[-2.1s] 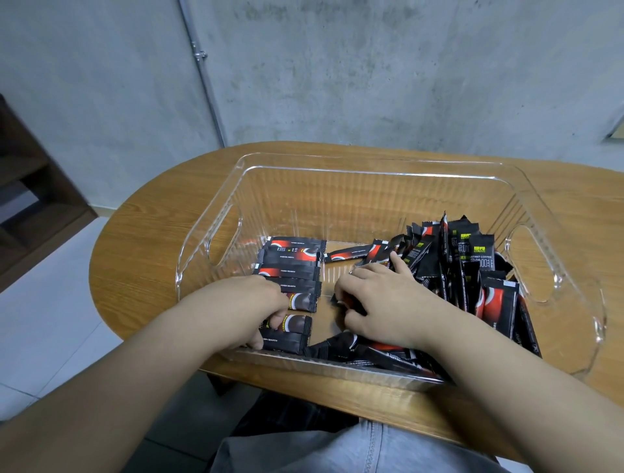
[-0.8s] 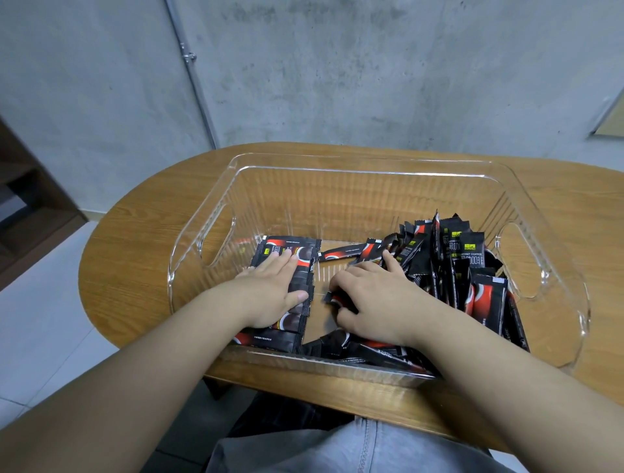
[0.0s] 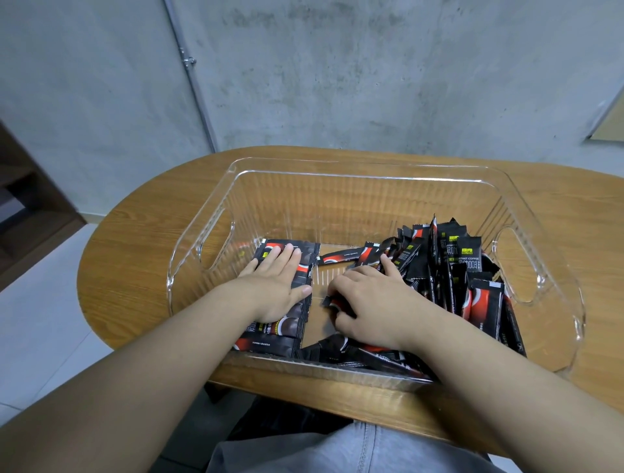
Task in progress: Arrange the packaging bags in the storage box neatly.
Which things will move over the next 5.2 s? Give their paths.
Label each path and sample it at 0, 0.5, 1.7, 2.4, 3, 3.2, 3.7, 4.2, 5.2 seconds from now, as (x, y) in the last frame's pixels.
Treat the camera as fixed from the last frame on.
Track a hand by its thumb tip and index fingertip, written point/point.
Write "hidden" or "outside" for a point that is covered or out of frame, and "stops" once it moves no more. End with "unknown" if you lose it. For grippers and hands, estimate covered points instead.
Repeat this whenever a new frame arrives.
black and red coffee sachet: (341, 257) (341, 257) (341, 257) (336, 276) (281, 263) (284, 269) stops
black coffee sachet with yellow label: hidden hidden hidden hidden (355, 277) (355, 277) (361, 279) (358, 274) (283, 261)
left hand: (309, 283)/(298, 249) (299, 312)/(294, 258) (267, 309)/(276, 271) (337, 277)/(341, 259) (257, 260)/(276, 253) (262, 259)/(278, 253) (351, 282)/(386, 261) (354, 259)/(361, 257) (258, 263)/(259, 266)
right hand: (332, 310)/(333, 292) (333, 309)/(331, 291) (309, 379)/(298, 347) (309, 369)/(296, 346) (308, 368)/(295, 347) (308, 368)/(295, 347) (308, 366)/(295, 345) stops

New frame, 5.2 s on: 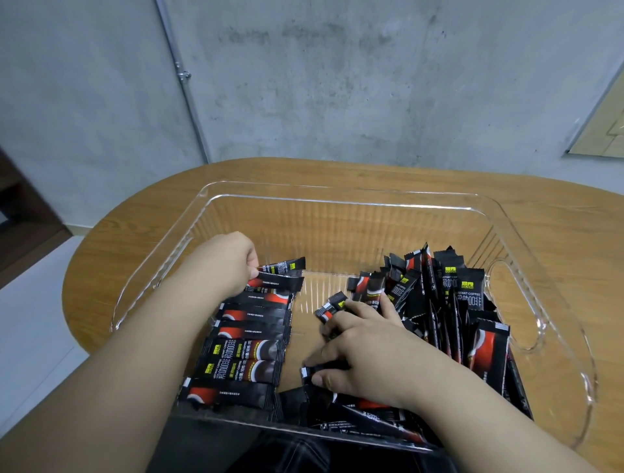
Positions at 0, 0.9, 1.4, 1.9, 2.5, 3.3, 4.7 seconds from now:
black coffee sachet with yellow label: (278, 267) (276, 294) (276, 292) (273, 301) hidden hidden hidden
black coffee sachet with cup picture: (332, 307) (332, 307) (332, 307) (332, 307) (335, 303) (334, 301) (274, 287)
left hand: (252, 271)/(253, 274) (271, 293)/(273, 274) (262, 287)/(279, 269) (265, 292)/(272, 281) (330, 320)/(353, 294) (337, 313)/(346, 303) (245, 273)/(255, 271)

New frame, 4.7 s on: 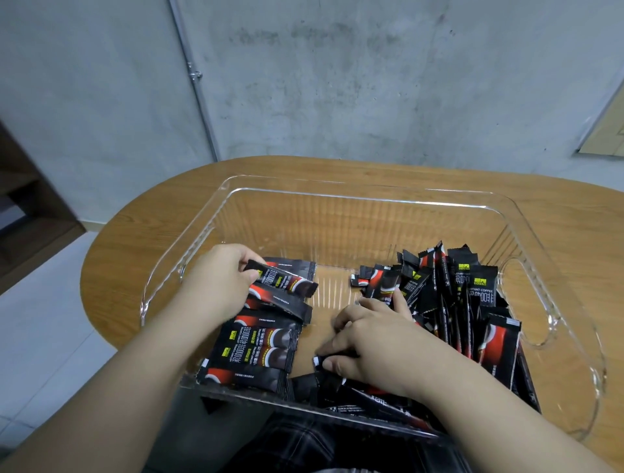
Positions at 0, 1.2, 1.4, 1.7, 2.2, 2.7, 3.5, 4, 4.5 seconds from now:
black coffee sachet with cup picture: (281, 279) (283, 316) (282, 316) (279, 322) (284, 321) (252, 312) (252, 312) (252, 312) hidden
black and red coffee sachet: hidden hidden hidden hidden (305, 387) (312, 386) (304, 388) (291, 360) (280, 338)
left hand: (254, 265)/(263, 264) (286, 308)/(291, 287) (284, 311)/(298, 287) (281, 311)/(292, 293) (280, 310)/(302, 299) (320, 397)/(324, 346) (318, 370)/(317, 369) unknown
right hand: (318, 355)/(308, 345) (318, 353)/(307, 345) (318, 353)/(307, 343) (317, 354)/(306, 344) (317, 354)/(306, 345) (329, 346)/(321, 348) (327, 344)/(334, 350) (330, 352)/(333, 351) (327, 352)/(330, 350)

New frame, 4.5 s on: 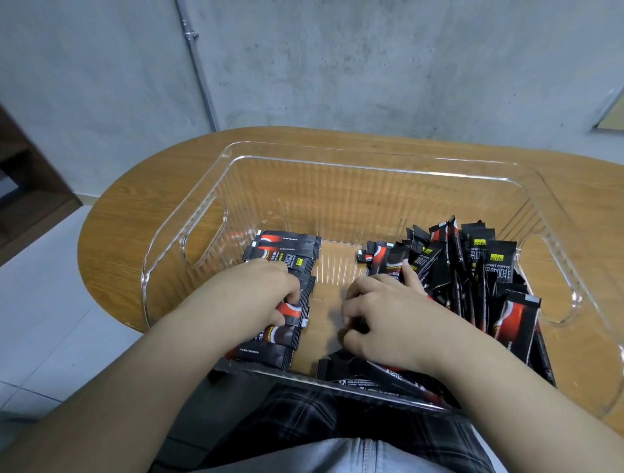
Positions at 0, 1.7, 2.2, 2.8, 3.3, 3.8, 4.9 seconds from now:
black coffee sachet with red cup picture: hidden (277, 356) (271, 353) (267, 349) (261, 337) hidden hidden
left hand: (288, 312)/(300, 292) (303, 348)/(310, 334) (291, 341)/(308, 340) (285, 327)/(300, 326) (332, 277)/(343, 266) (370, 263)/(368, 242) unknown

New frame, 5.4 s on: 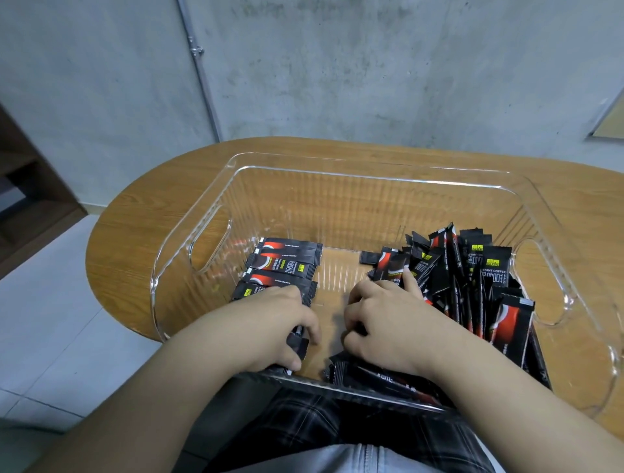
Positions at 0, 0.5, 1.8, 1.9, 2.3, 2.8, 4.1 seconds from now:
black and red coffee sachet: (294, 342) (274, 338) (276, 329) stops
black and red coffee sachet: (384, 262) (384, 262) (379, 268) (380, 267) (362, 260) (380, 253) (313, 239)
left hand: (307, 365)/(326, 341) (279, 325)/(309, 327) (363, 260)/(363, 259) (364, 259)/(362, 258) (357, 241)/(351, 240) (356, 242)/(356, 229) (266, 243)/(281, 247)
right hand: (339, 326)/(343, 324) (340, 326)/(345, 326) (340, 328)/(341, 324) (338, 324)/(339, 320) (342, 323)/(340, 307) (343, 324)/(350, 306) (345, 322)/(350, 301)

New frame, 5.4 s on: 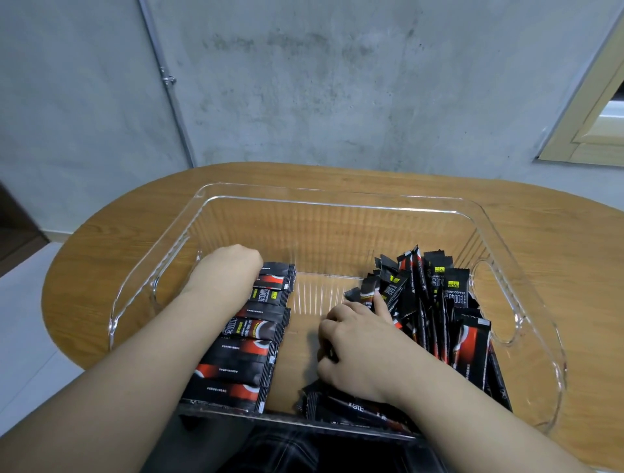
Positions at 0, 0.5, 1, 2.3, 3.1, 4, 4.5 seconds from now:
black and red coffee sachet: (353, 295) (357, 291) (336, 272) (273, 293) (254, 293) stops
left hand: (237, 277)/(247, 278) (350, 293)/(351, 291) (309, 249)/(309, 254) (267, 286)/(265, 290) (329, 354)/(337, 352) (354, 326)/(342, 340) (361, 326)/(358, 333)
right hand: (316, 351)/(321, 330) (315, 352)/(325, 326) (316, 350)/(323, 328) (317, 353)/(324, 332) (339, 330)/(312, 328) (361, 307)/(337, 278) (372, 301)/(346, 274)

